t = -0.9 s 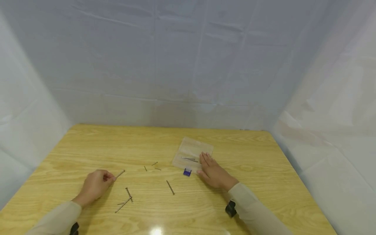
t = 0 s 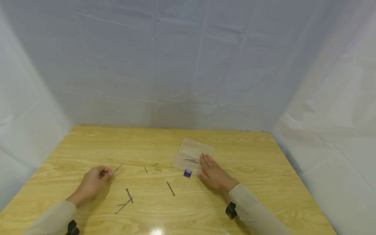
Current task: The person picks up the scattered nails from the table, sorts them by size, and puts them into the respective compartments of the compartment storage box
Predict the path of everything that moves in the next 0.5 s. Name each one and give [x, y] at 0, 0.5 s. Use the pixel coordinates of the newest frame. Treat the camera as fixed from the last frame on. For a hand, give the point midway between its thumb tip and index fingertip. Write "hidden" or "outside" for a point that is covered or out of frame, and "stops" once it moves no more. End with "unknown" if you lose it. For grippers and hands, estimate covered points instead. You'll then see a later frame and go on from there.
long nail: [117, 169] [124, 160]
left hand: [110, 172] [117, 160]

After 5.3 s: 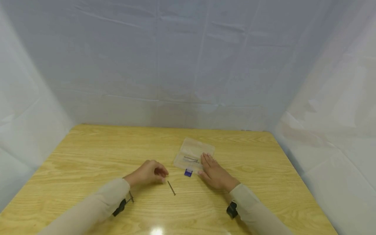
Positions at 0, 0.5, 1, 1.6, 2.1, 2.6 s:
long nail: [172, 188] [172, 188] [173, 188] [173, 184] [182, 163] [190, 154]
left hand: [162, 175] [165, 180] [164, 182] [165, 178] [171, 161] [180, 151]

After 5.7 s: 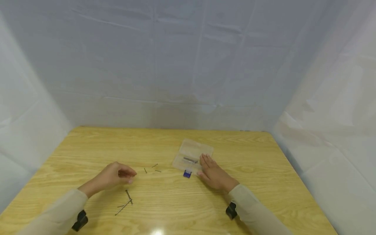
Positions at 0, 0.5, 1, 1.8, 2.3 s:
long nail: [129, 196] [129, 196] [129, 198] [129, 198] [131, 182]
left hand: [133, 176] [126, 190] [125, 190] [124, 187] [126, 176]

